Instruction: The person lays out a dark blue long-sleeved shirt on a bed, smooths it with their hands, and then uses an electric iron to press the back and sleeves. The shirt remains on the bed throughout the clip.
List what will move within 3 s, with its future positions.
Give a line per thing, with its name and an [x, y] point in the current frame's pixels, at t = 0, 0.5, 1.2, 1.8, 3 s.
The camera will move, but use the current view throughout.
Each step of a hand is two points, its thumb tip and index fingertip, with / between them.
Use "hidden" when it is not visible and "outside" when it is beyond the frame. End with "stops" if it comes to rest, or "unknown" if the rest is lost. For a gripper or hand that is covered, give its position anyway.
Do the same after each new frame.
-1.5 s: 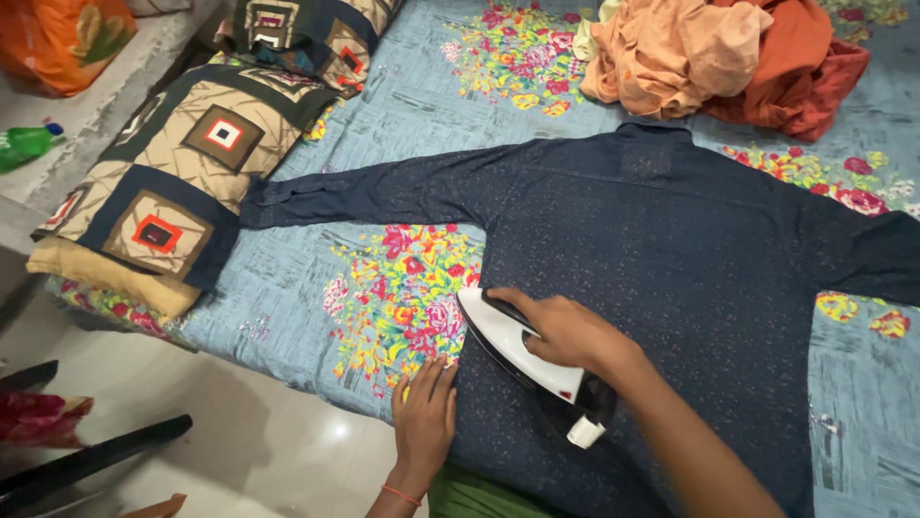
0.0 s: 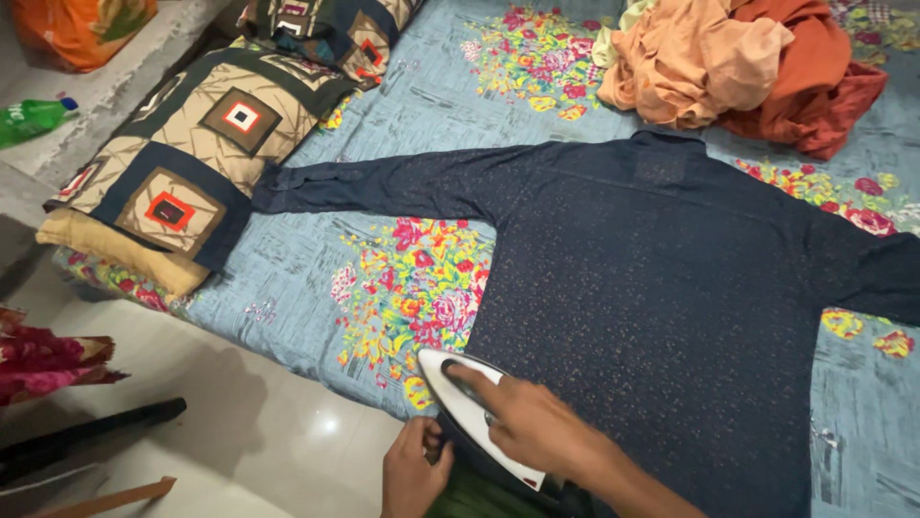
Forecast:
white and black electric iron: [484, 416] [536, 330] [611, 350] [692, 388] [816, 437]
left hand: [449, 442]/[434, 426] [502, 338]/[499, 304] [510, 340]/[497, 306] [512, 342]/[500, 308] [732, 407]/[742, 362]
right hand: [501, 422]/[459, 359] [535, 325]/[538, 264] [627, 350]/[629, 291] [707, 387]/[725, 327] [838, 439]/[874, 381]

